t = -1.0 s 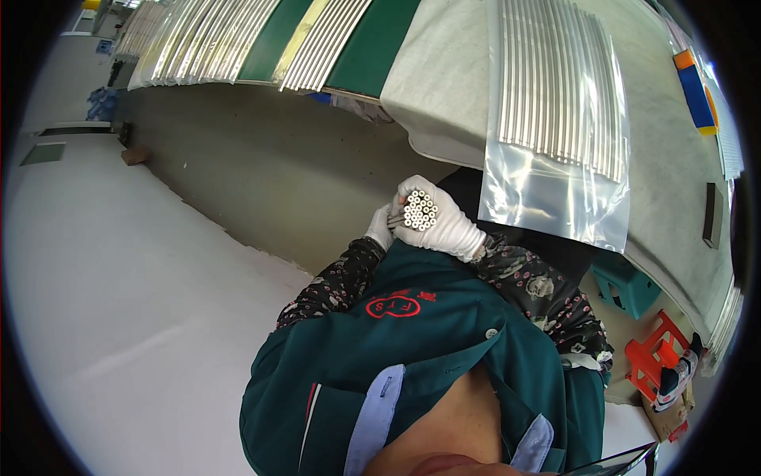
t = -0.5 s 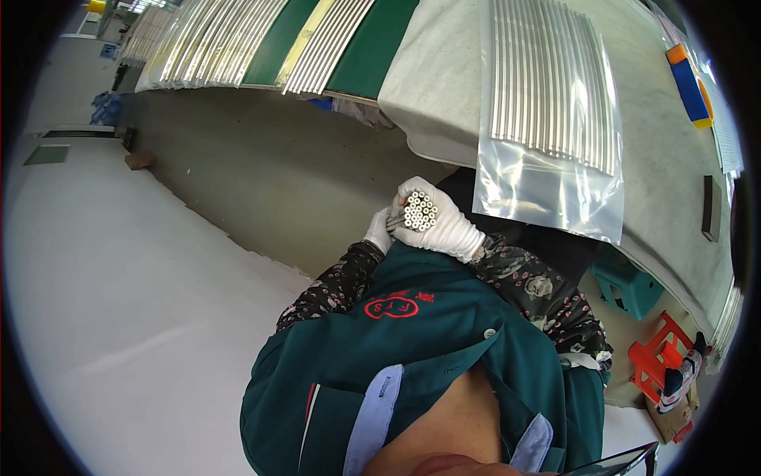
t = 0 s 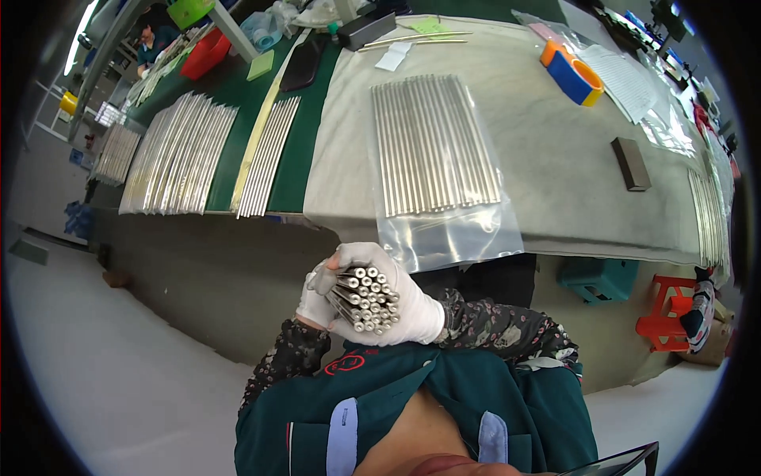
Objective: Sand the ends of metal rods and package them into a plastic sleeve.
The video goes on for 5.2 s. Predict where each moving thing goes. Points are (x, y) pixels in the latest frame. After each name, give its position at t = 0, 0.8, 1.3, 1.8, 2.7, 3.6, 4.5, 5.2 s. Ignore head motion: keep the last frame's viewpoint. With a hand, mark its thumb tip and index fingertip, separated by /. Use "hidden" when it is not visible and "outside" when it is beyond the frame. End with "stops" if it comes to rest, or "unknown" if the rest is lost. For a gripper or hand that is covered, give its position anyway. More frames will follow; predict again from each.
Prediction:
bundle of metal rods: (360, 297) (594, 138) (588, 131) (586, 135) (569, 191) (569, 118) (571, 113) (569, 124)
brown sanding block: (630, 164) (630, 164) (631, 158) (643, 71) (646, 192) (633, 181) (618, 43) (638, 125)
left hand: (335, 264)/(351, 263) (596, 134)/(584, 59) (618, 123)/(615, 90) (618, 110)/(618, 83) (591, 131)/(580, 101) (593, 120)/(585, 91) (600, 79)/(607, 57) (593, 121)/(596, 96)
right hand: (332, 325)/(334, 268) (574, 114)/(591, 94) (611, 160)/(634, 141) (646, 103)/(650, 71) (557, 256)/(538, 223) (613, 172)/(638, 162) (619, 71)/(609, 35) (631, 140)/(628, 117)

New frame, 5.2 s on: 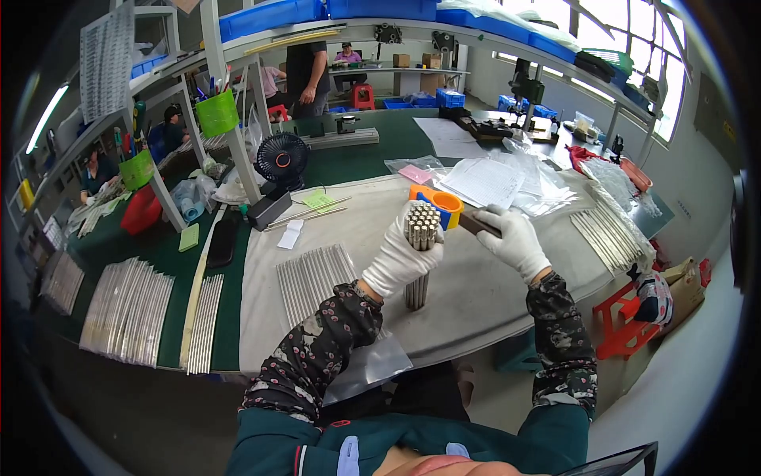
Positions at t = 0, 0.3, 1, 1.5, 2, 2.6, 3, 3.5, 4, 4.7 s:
bundle of metal rods: (419, 256) (417, 252) (420, 242) (443, 342) (406, 400) (395, 393) (330, 333) (312, 302) (348, 300) (372, 304)
brown sanding block: (482, 223) (480, 179) (492, 257) stops
clear plastic sleeve: (333, 312) (333, 312) (333, 312) (333, 312) (333, 319) (328, 319) (320, 313) (320, 306) (358, 304) (369, 302)
left hand: (438, 244)/(435, 223) (436, 234)/(430, 216) (434, 211)/(422, 194) (403, 315)/(382, 270) (342, 377)/(333, 371) (347, 378)/(355, 368) (347, 379)/(351, 367) (334, 364)/(324, 349) (353, 375)/(346, 377) (206, 245)/(212, 237)
right hand: (483, 235)/(476, 218) (468, 204)/(460, 192) (406, 300)/(408, 280) (460, 419)/(444, 392) (451, 450)/(433, 435) (441, 447)/(429, 435) (360, 390)/(354, 379) (317, 319)/(325, 294) (370, 303)/(386, 270) (394, 335)/(390, 312)

